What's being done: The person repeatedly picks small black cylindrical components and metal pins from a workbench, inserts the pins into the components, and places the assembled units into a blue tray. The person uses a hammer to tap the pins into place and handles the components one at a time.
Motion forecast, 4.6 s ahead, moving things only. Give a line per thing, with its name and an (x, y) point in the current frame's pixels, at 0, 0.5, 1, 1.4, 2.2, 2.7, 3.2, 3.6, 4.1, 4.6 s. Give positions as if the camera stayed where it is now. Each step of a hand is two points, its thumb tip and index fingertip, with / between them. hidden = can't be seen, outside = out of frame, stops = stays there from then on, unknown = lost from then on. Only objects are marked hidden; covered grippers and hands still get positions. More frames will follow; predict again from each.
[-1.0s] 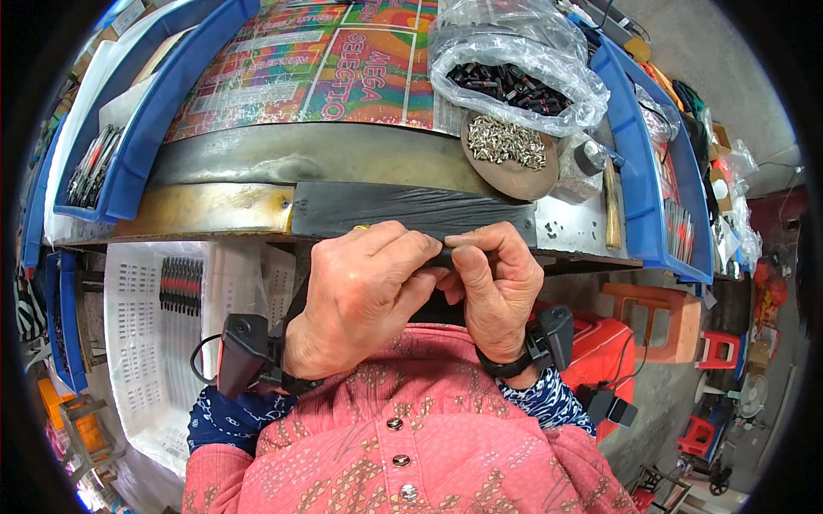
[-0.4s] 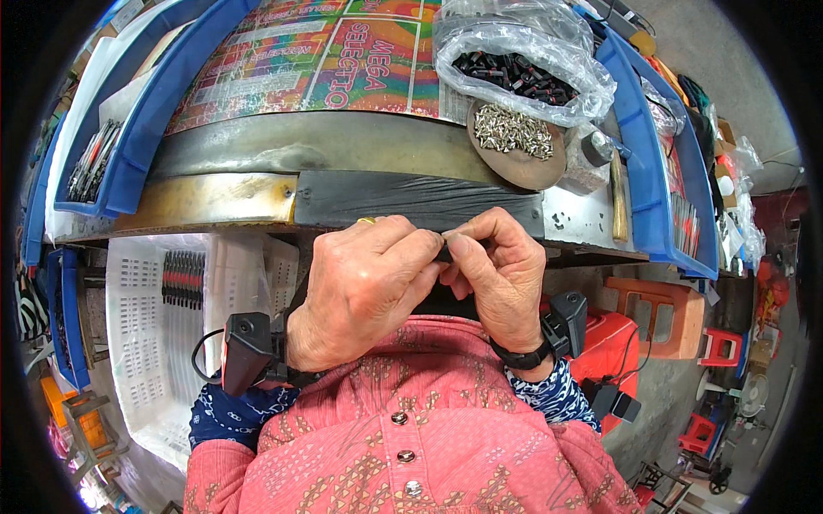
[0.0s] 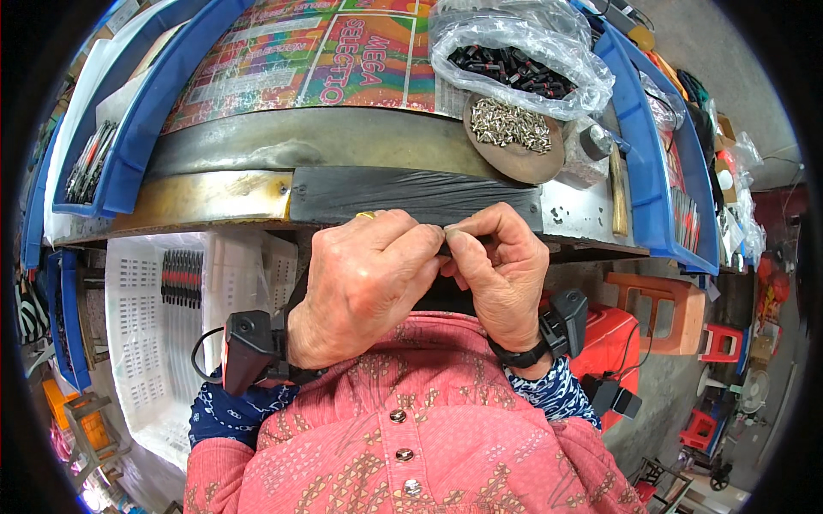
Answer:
black and red cylindrical component with metal tip: (444, 248) (442, 250) (439, 248) (438, 245) (441, 244) (442, 244) (405, 181) (300, 43) (295, 14) (320, 2)
left hand: (422, 256)/(430, 238) (421, 262)/(428, 238) (420, 258)/(426, 241) (424, 254)/(430, 236) (422, 256)/(427, 242) (428, 255)/(429, 243) (396, 200)/(387, 174) (291, 52)/(286, 37) (283, 21)/(285, 10) (306, 7)/outside
right hand: (450, 233)/(453, 233) (465, 241)/(451, 235) (448, 234)/(446, 233) (449, 235)/(449, 230) (454, 232)/(445, 230) (452, 227)/(448, 233) (515, 214)/(511, 199) (536, 196)/(535, 192) (526, 196)/(528, 190) (515, 215)/(524, 201)

